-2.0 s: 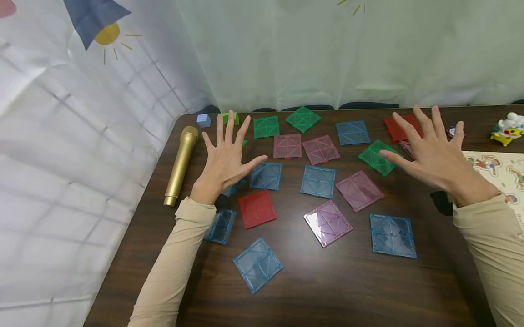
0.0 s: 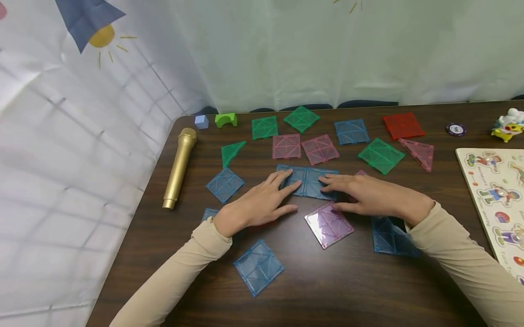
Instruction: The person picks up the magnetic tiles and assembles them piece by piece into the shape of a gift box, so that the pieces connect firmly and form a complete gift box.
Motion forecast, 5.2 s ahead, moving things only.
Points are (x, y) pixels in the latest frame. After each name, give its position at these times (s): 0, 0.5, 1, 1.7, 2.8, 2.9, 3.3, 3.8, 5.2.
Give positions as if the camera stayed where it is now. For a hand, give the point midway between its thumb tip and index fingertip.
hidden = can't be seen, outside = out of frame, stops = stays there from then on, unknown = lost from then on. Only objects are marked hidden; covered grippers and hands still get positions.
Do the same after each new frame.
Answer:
red square magnetic tile: hidden hidden (263, 215) (289, 212) stops
pink square magnetic tile: (328, 224) (328, 224) (328, 224) (328, 224) (320, 212) (320, 211) (322, 214) stops
pink square magnetic tile: (361, 175) (361, 175) (361, 175) (361, 175) (361, 175) (361, 175) (358, 192) (357, 185) (354, 185)
right hand: (318, 201) (319, 201) (310, 197) (316, 202) (309, 211) (311, 209) (351, 195) (349, 193) (362, 210)

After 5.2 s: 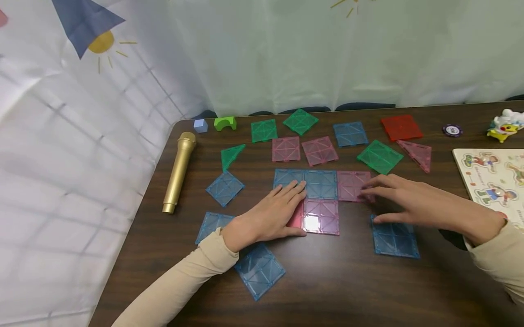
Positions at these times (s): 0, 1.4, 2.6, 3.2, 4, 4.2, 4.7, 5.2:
blue square magnetic tile: (394, 236) (356, 220) (362, 222) stops
blue square magnetic tile: (225, 189) (225, 189) (257, 180) stops
blue square magnetic tile: (212, 224) (212, 224) (212, 224) (212, 224) (220, 232) (237, 230) (260, 217) (263, 216)
right hand: (362, 211) (337, 217) (342, 218) stops

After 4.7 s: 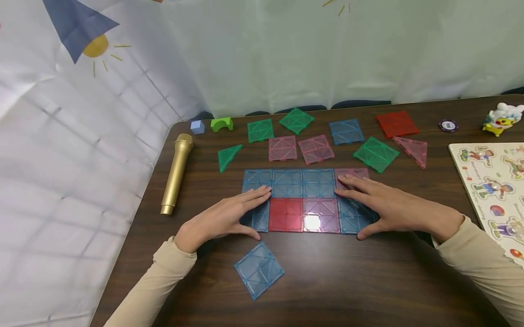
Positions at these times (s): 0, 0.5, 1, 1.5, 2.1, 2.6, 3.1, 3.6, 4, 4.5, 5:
blue square magnetic tile: (260, 271) (260, 271) (260, 271) (260, 271) (260, 271) (260, 271) (260, 271) (261, 274) (285, 262) (287, 252) (286, 251)
left hand: (257, 219) (262, 213) (264, 214) (264, 213) (275, 173) (287, 174) (288, 194) (255, 281) (285, 266) (287, 251) unknown
right hand: (339, 216) (339, 214) (315, 173) (315, 183) (313, 184) (314, 185) (315, 186) (315, 186) (314, 186) (314, 185) (354, 159)

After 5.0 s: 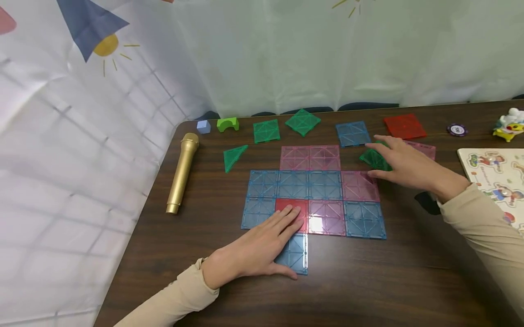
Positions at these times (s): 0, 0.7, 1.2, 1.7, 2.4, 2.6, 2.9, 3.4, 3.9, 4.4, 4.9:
blue square magnetic tile: (263, 183) (263, 183) (263, 183) (263, 183) (263, 183) (263, 183) (263, 183) (263, 182) (265, 177) (269, 177) (271, 176)
green square magnetic tile: (376, 159) (383, 151) (335, 238) (330, 255) stops
right hand: (360, 161) (375, 156) (324, 240) (318, 265) (317, 230) unknown

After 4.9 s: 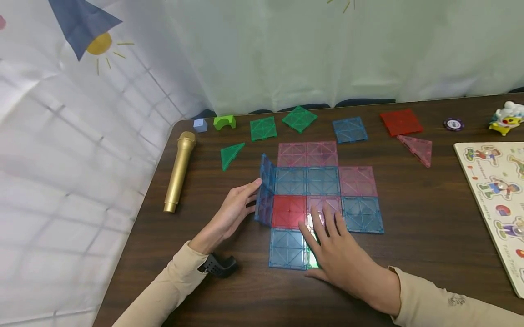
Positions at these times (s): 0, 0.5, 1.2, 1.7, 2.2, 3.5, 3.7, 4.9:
blue square magnetic tile: (362, 214) (362, 214) (362, 214) (362, 214) (361, 215) (362, 205) stops
blue square magnetic tile: (268, 174) (269, 172) (272, 172) (271, 172) (272, 173) (282, 174) stops
blue square magnetic tile: (264, 206) (265, 205) (268, 203) (267, 204) (269, 204) (283, 208) stops
blue square magnetic tile: (287, 248) (286, 246) (282, 223) (306, 232) stops
green square magnetic tile: (314, 252) (312, 242) (338, 235) (351, 231) stops
left hand: (255, 183) (257, 183) (262, 182) (263, 184) (263, 184) (274, 189) (268, 175) (267, 145)
right hand: (294, 250) (289, 251) (298, 230) (357, 172) (371, 160) (345, 146) (347, 139) (349, 136)

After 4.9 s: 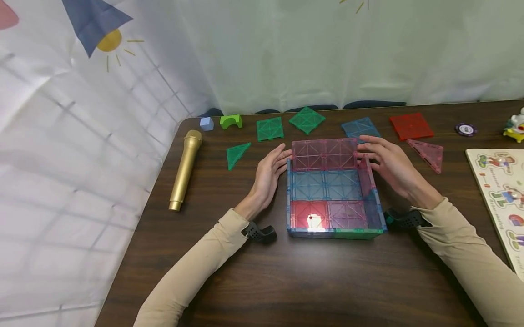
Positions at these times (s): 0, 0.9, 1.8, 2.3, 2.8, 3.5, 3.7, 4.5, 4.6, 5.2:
pink square magnetic tile: (341, 153) (343, 162) (342, 164) (344, 163) (344, 163) (344, 163) (344, 163) (344, 163) (344, 163) hidden
blue square magnetic tile: (360, 130) (360, 130) (360, 130) (360, 130) (360, 130) (360, 130) (360, 133) (369, 135) (374, 125) (349, 168)
left hand: (274, 146) (296, 156) stops
right hand: (357, 138) (344, 151) (341, 151) (349, 150) (354, 148) (357, 131) (351, 136) (361, 134) (364, 126) (336, 172)

